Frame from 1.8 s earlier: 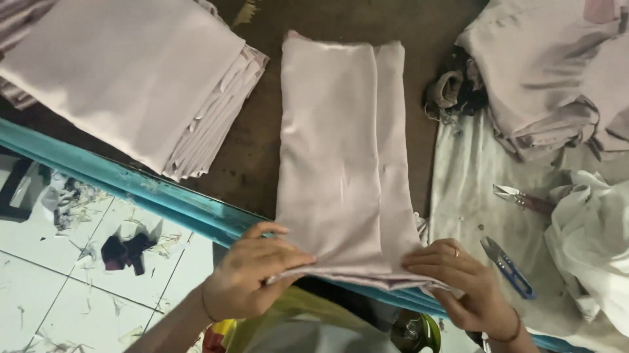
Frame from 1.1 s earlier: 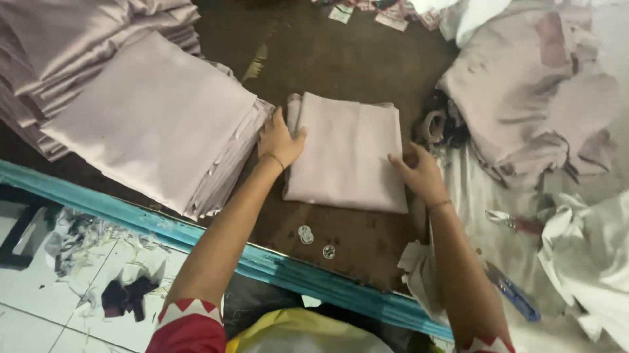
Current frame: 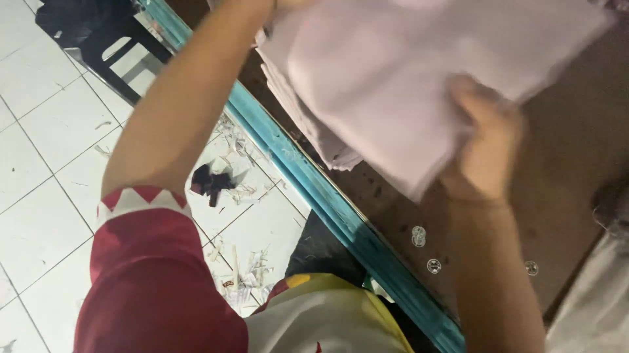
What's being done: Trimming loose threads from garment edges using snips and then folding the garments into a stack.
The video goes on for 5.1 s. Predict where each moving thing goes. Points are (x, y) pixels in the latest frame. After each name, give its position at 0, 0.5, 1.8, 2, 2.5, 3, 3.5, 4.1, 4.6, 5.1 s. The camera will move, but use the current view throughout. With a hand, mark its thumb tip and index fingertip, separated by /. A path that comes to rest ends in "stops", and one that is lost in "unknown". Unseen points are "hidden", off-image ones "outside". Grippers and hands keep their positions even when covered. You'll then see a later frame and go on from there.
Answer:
pink satin garment: (413, 69) (358, 66) stops
large shears with cloth-wrapped handles: (614, 201) (614, 201) (614, 201) (614, 201) (614, 201) (614, 201) (614, 201) outside (606, 174) (533, 153)
right hand: (460, 94)/(460, 93) (392, 118)/(394, 122) outside outside outside outside outside outside outside outside

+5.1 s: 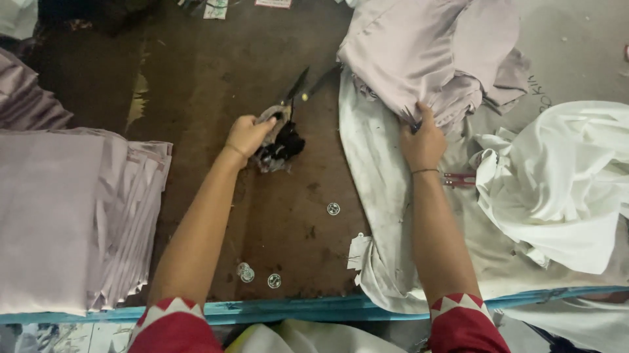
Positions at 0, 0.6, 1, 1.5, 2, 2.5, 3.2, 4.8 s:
blue thread snips: (413, 123) (409, 128) (406, 130) (402, 132) (401, 129) (407, 129) (459, 73) hidden
large shears with cloth-wrapped handles: (283, 123) (313, 118) (454, 121) hidden hidden hidden hidden hidden
loose heap of pink garments: (428, 54) (451, 43) (445, 32) (469, 30) (465, 30) (426, 42) (420, 47) (334, 78)
left hand: (274, 123)/(266, 130) (287, 137)/(289, 148) (431, 128)/(434, 130) outside (341, 52)/(326, 42) (307, 136)/(302, 116) (304, 136)/(301, 121) outside/(0, 346)
right hand: (408, 124)/(419, 104) (401, 127)/(418, 107) (405, 140)/(408, 142) (401, 137)/(416, 109) (397, 131)/(417, 105) (403, 130)/(417, 102) (461, 81)/(462, 80) (377, 87)/(390, 86)

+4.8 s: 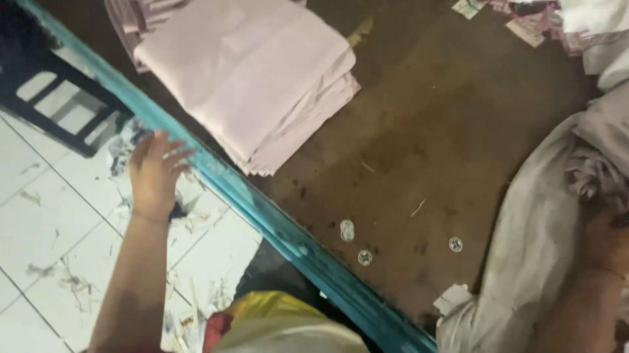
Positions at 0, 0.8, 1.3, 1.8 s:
pink satin garment: (241, 74) (241, 74) (299, 74) (368, 52)
stack of folded pink garments: (254, 86) (254, 86) (299, 86) (364, 66)
blue thread snips: hidden (352, 163) (364, 141) (431, 125)
left hand: (161, 131)/(164, 136) (163, 44)/(174, 53) (238, 65)/(228, 61) (300, 44)/(284, 43)
right hand: (589, 176)/(603, 185) (334, 131)/(333, 142) (342, 136)/(346, 140) (411, 112)/(417, 136)

